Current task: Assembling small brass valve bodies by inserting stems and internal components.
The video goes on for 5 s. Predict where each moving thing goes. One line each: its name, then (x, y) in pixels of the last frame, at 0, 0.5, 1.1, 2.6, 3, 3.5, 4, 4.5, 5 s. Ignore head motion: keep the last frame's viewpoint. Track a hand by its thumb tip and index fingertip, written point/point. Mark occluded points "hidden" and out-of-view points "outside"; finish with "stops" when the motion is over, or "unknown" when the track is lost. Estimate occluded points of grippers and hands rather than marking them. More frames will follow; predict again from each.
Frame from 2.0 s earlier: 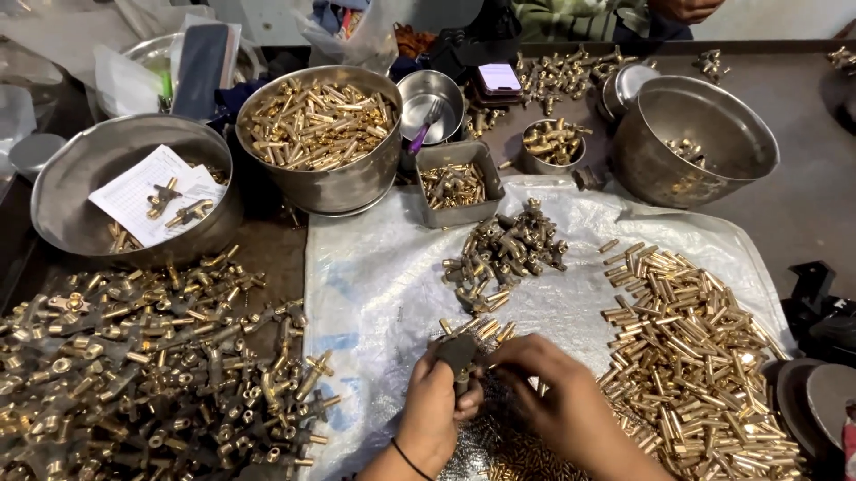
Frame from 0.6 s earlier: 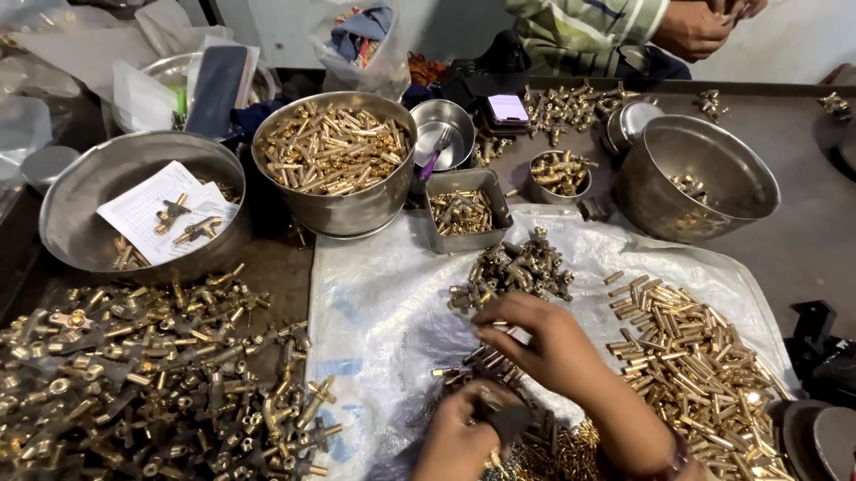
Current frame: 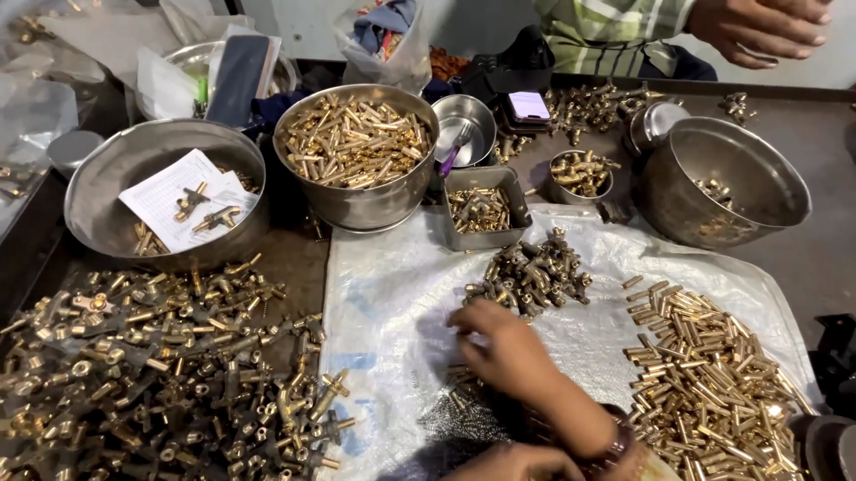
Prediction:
brass valve body: (521, 409) (538, 414) hidden (537, 469) (507, 452) (499, 443) (501, 450) hidden hidden
left hand: outside (547, 436)/(546, 405) outside (550, 451)/(554, 460) (525, 407)/(535, 430) (502, 374)/(526, 419) (509, 386)/(520, 407) (397, 382)/(406, 348) (385, 362)/(384, 321)
right hand: (464, 346)/(456, 332) (569, 422)/(567, 410) (525, 336)/(522, 319) (557, 444)/(543, 423) (593, 423)/(584, 400) (576, 427)/(575, 405) (541, 439)/(540, 420) (540, 460)/(543, 453) (514, 432)/(513, 416)

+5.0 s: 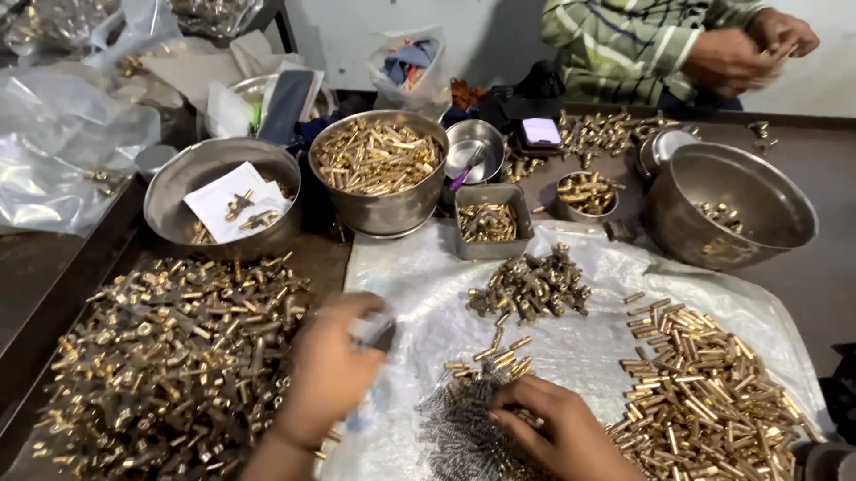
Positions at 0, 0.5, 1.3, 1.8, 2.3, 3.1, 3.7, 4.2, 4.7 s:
brass valve body: hidden hidden hidden hidden hidden (388, 342) (394, 340) (416, 345) (491, 416)
small heap of dark valve bodies: (530, 286) (530, 286) (506, 320) stops
left hand: (378, 342)/(380, 307) (480, 296)/(484, 265) (469, 267)/(501, 270) (425, 342)/(435, 330) (422, 362)/(429, 338) (370, 333)/(371, 305) (405, 353)/(395, 334) (433, 362)/(437, 329) (505, 432)/(511, 412)
right hand: (498, 423)/(498, 408) (568, 291)/(576, 268) (546, 282)/(528, 281) (472, 376)/(465, 358) (475, 384)/(483, 372) (404, 371)/(402, 347) (531, 330)/(533, 309) (780, 406)/(763, 389) (508, 418)/(511, 405)

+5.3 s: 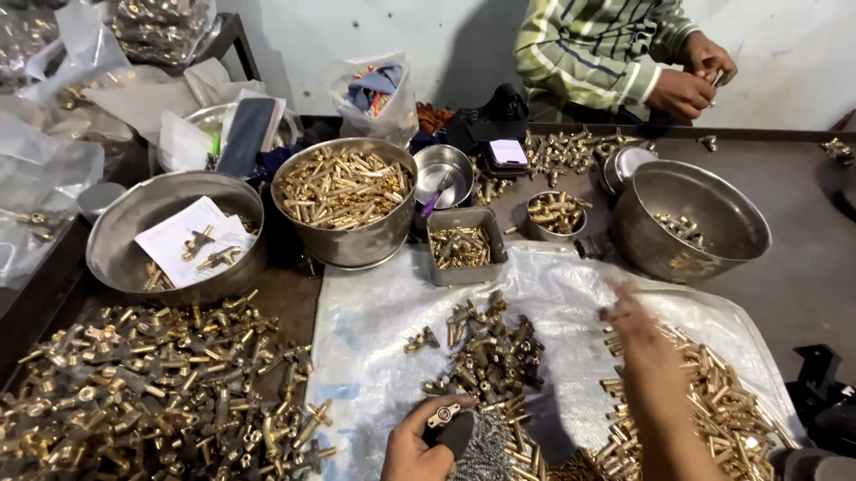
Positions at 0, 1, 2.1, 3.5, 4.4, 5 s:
brass valve body: (444, 416) (479, 455) (482, 444) outside outside hidden
left hand: (467, 422)/(469, 403) (500, 477)/(509, 453) (492, 472)/(498, 443) (484, 462)/outside (464, 437)/(481, 460) (483, 452)/(500, 477)
right hand: (609, 323)/(604, 292) outside/(541, 454) (524, 452)/(519, 437) (559, 470)/(551, 446) outside/(487, 460) outside/(499, 480)

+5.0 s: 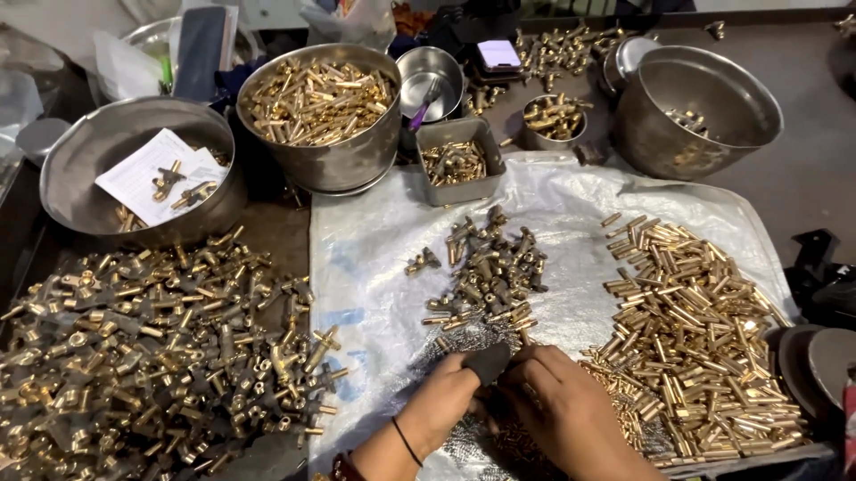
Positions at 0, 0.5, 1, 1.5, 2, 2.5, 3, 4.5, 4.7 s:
brass valve body: hidden hidden hidden (461, 327) (490, 369) (479, 378) (485, 381) (497, 366) (497, 374)
brass valve stem: hidden hidden hidden hidden hidden hidden hidden (509, 343) (506, 361)
left hand: (495, 355)/(512, 375) (470, 344)/(477, 367) (500, 362)/(513, 344) (483, 351)/(489, 318) (494, 385)/(501, 357) (485, 393)/(499, 368) (497, 403)/(512, 380) (512, 384)/(513, 372) (516, 394)/(518, 383)
right hand: (512, 399)/(513, 377) (539, 294)/(540, 276) (543, 369)/(542, 349) (560, 391)/(538, 359) (530, 381)/(522, 357) (507, 373)/(504, 356) (510, 378)/(516, 366) (522, 347)/(509, 330) (521, 360)/(508, 344)

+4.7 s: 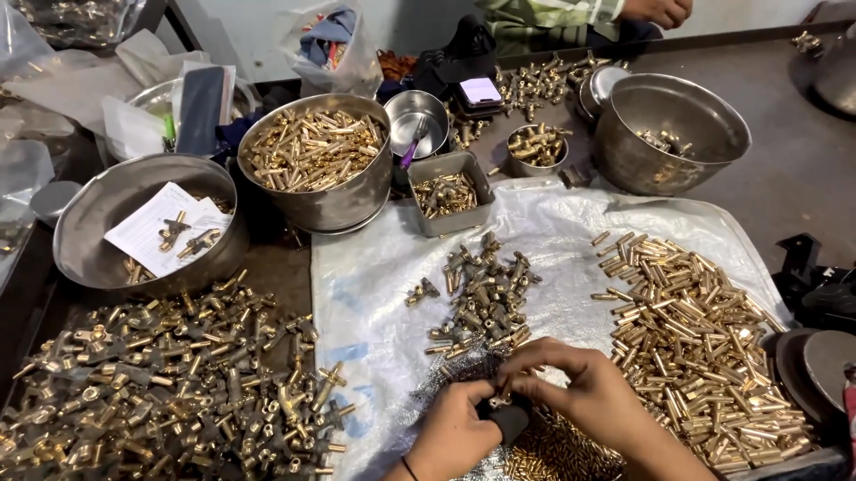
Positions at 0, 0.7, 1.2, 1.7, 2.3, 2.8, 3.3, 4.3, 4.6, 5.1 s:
brass valve body: (500, 400) (483, 412) (476, 399) (477, 401) (484, 410) (480, 409) (470, 396) (505, 399) (486, 376) (494, 386)
left hand: (520, 419)/(522, 407) (487, 367)/(502, 395) (472, 348)/(498, 393) (465, 349)/(495, 388) (482, 361)/(502, 390) (480, 366)/(495, 396) (480, 366)/(490, 345) (518, 414)/(514, 387) (509, 387)/(515, 368) (516, 397)/(518, 390)
right hand: (521, 384)/(508, 368) (577, 389)/(570, 365) (589, 400)/(571, 371) (524, 392)/(518, 373) (526, 347)/(528, 333) (516, 296)/(520, 278) (551, 363)/(544, 352) (528, 403)/(526, 386) (560, 357)/(549, 336) (560, 351)/(552, 328)

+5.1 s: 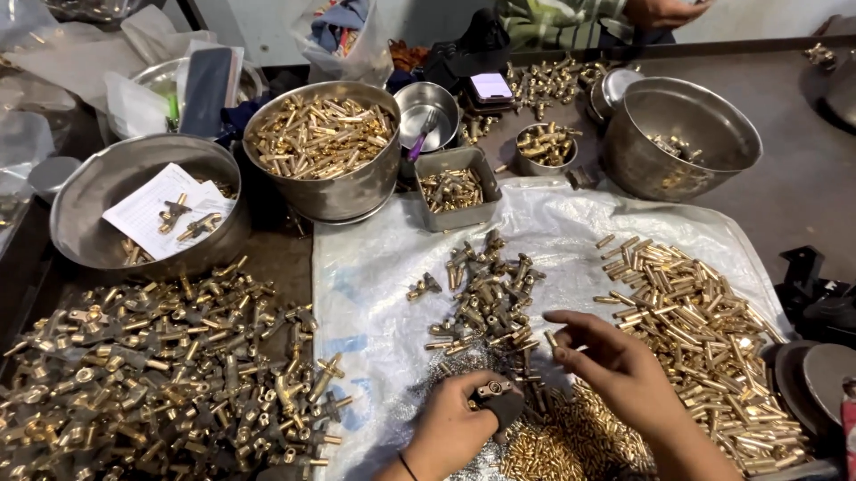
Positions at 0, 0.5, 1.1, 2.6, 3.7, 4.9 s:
brass valve body: (492, 390) (494, 406) (506, 402) (468, 412) (468, 418) hidden
brass valve stem: (552, 342) (511, 393) (521, 382) hidden hidden hidden
left hand: (514, 402)/(516, 395) (520, 419)/(518, 406) (511, 427)/(521, 408) (470, 357)/(496, 394) (462, 368)/(468, 369) (398, 371)/(408, 348)
right hand: (559, 358)/(552, 334) (526, 390)/(514, 375) (536, 382)/(522, 367) (579, 365)/(590, 351) (498, 398)/(497, 379) (559, 391)/(558, 375)

